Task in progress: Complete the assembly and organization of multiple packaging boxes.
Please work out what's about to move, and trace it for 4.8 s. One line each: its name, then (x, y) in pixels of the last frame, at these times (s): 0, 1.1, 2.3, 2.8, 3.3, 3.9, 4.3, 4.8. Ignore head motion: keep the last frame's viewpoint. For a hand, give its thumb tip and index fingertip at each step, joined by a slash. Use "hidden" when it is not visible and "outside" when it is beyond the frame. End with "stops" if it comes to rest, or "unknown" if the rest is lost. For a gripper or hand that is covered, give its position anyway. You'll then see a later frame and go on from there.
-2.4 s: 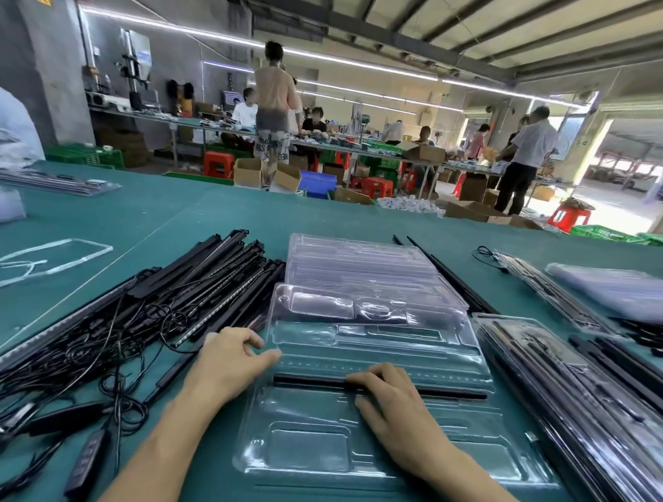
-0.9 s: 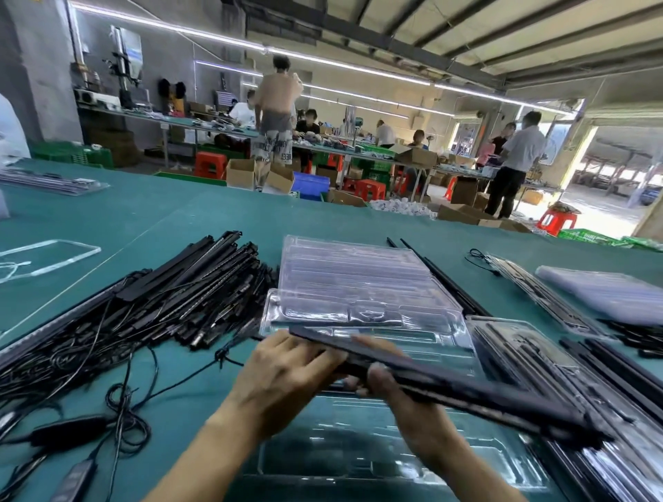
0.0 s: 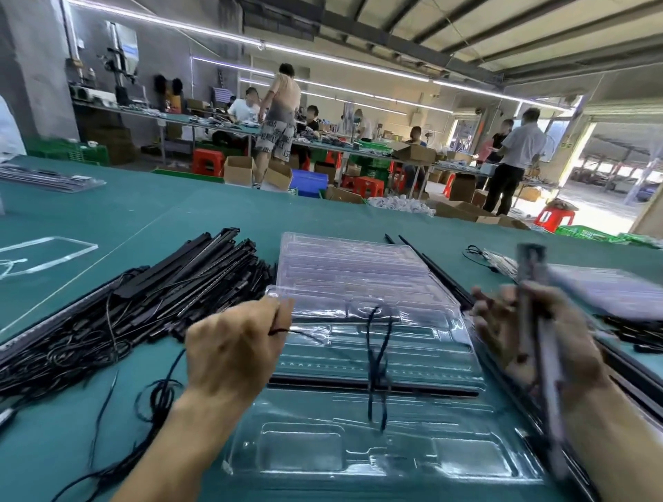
black LED light bar bundle with USB cable: (541, 357) (396, 315) (349, 362) (346, 384) (345, 404) (372, 345) (365, 363) (323, 375)
black USB cable with inline controller: (140, 450) (189, 427) (258, 391) (249, 416) (228, 429) (252, 397) (256, 405) (241, 432)
left hand: (285, 297)/(260, 334) (248, 423)/(228, 409) (317, 340)/(282, 343) (324, 417)/(299, 363) (278, 438)/(250, 423) (262, 401)/(256, 373) (259, 409)/(254, 364) (243, 393)/(273, 392)
right hand: (510, 284)/(502, 293) (378, 268)/(386, 281) (285, 314)/(297, 355) (281, 406)/(301, 392) (282, 391)/(313, 392) (332, 317)/(336, 324) (318, 376)/(327, 374) (303, 411)/(305, 408)

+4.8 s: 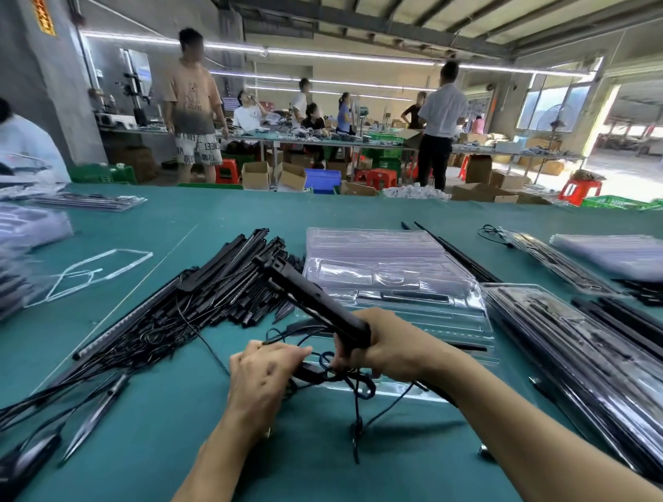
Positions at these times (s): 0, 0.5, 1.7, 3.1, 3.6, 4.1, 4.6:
black LED light bar bundle with USB cable: (357, 331) (357, 321) (419, 330) (505, 280) (513, 325) (451, 348) (330, 340)
black USB cable with inline controller: (302, 371) (301, 370) (309, 374) (254, 344) (224, 303) (235, 299) (214, 308)
left hand: (297, 349)/(319, 349) (319, 361)/(321, 348) (310, 357)/(291, 377) (253, 349)/(246, 327) (227, 312)/(199, 301) (310, 362)/(280, 361) (224, 313)/(228, 316)
right hand: (344, 360)/(346, 356) (347, 341)/(343, 341) (378, 309)/(378, 304) (483, 248)/(488, 249) (475, 316)/(467, 303) (444, 362)/(434, 356) (299, 331)/(302, 321)

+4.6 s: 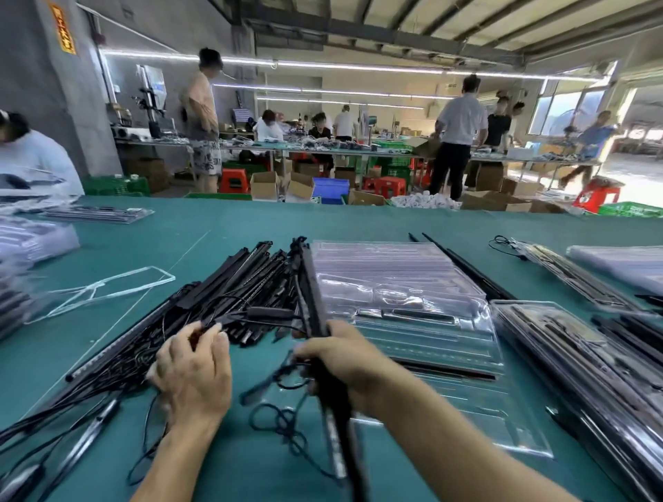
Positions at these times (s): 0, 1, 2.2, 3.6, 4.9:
black LED light bar bundle with USB cable: (326, 367) (216, 369) (234, 379) (235, 396) (237, 379)
black pointed stake: (285, 327) (285, 327) (270, 366) (459, 399) (459, 396)
left hand: (219, 334)/(224, 336) (239, 353)/(231, 358) (250, 359)/(225, 325) (255, 365)/(230, 336) (248, 360)/(231, 329)
right hand: (293, 358)/(297, 346) (269, 361)/(288, 373) (268, 352)/(259, 350) (461, 396)/(444, 386) (477, 402)/(468, 385)

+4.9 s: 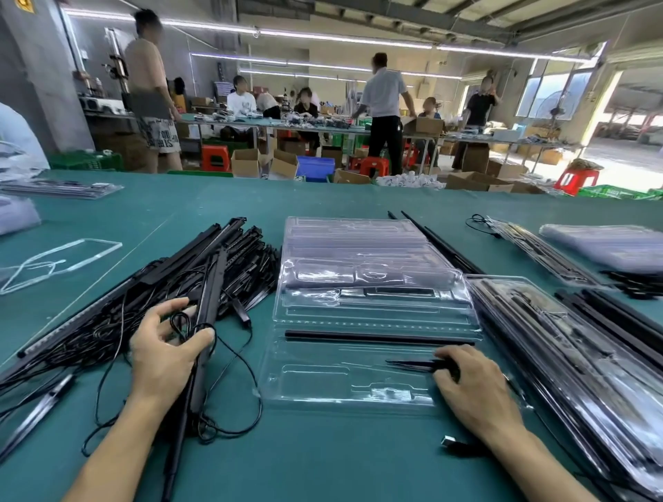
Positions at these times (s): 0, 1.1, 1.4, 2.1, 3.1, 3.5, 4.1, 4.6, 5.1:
black LED light bar bundle with USB cable: (200, 352) (401, 301) (496, 258) (355, 349) (290, 343) (284, 369) (259, 388) (251, 382) (350, 357)
left hand: (212, 333)/(193, 302) (312, 322)/(294, 282) (264, 324)/(252, 312) (340, 299)/(349, 306) (229, 279)/(237, 284) (234, 298)/(247, 310) (216, 321)/(228, 332) (235, 297)/(244, 311) (289, 284)/(306, 299)
right hand: (439, 370)/(432, 354) (406, 272)/(394, 281) (475, 243)/(457, 244) (343, 311)/(339, 317) (407, 395)/(394, 350) (398, 318)/(416, 337) (282, 356)/(286, 347) (361, 266)/(355, 289) (500, 263)/(507, 241)

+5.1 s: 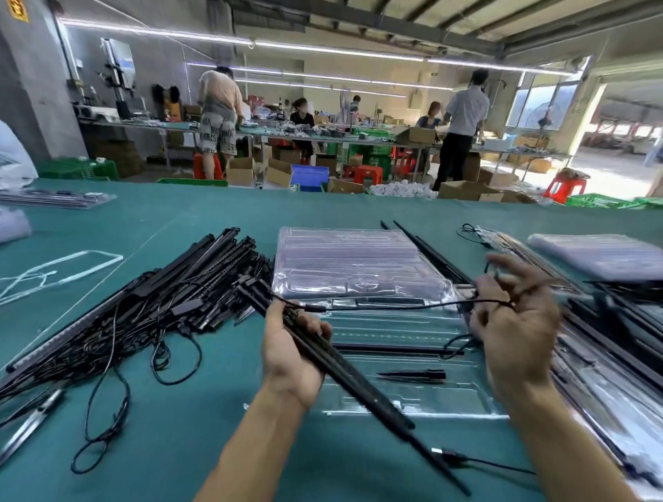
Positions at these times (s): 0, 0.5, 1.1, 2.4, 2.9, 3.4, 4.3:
black LED light bar bundle with USB cable: (340, 370) (336, 335) (352, 349) (359, 358) (331, 353) stops
open clear plastic clamshell tray: (371, 347) (371, 347) (371, 347) (363, 345) (330, 339) stops
left hand: (281, 297)/(297, 312) (290, 309)/(321, 311) (303, 344)/(287, 320) (316, 357)/(303, 354) (284, 359)/(281, 347) (277, 346)/(276, 351) (280, 344)/(278, 334)
right hand: (484, 277)/(490, 256) (405, 362)/(404, 331) (436, 354)/(427, 349) (421, 369)/(422, 363) (386, 359)/(387, 350) (388, 359)/(392, 354) (412, 348)/(400, 338)

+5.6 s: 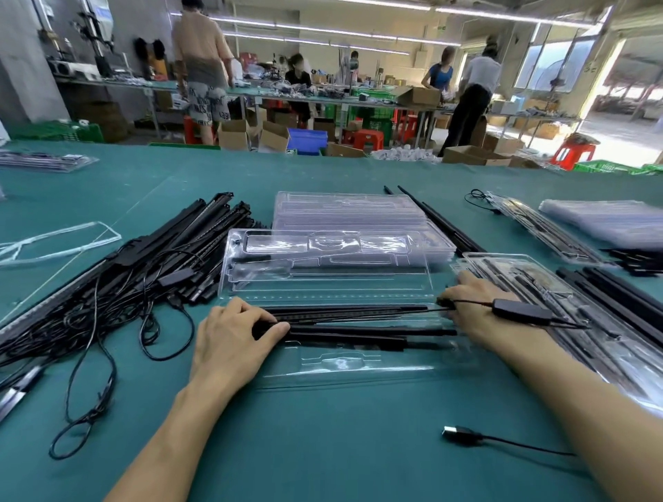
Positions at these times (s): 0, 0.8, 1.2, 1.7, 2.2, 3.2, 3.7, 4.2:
left hand: (287, 318)/(275, 319) (284, 317)/(272, 318) (279, 316)/(268, 320) (275, 316)/(280, 315) (273, 305)/(269, 314) (279, 320)/(274, 313) (273, 320)/(267, 314) (286, 324)/(286, 301)
right hand: (446, 306)/(446, 298) (428, 331)/(422, 321) (429, 318)/(421, 313) (416, 336)/(400, 307) (376, 337)/(389, 337) (422, 320)/(403, 311) (439, 322)/(437, 294) (422, 395)/(417, 370)

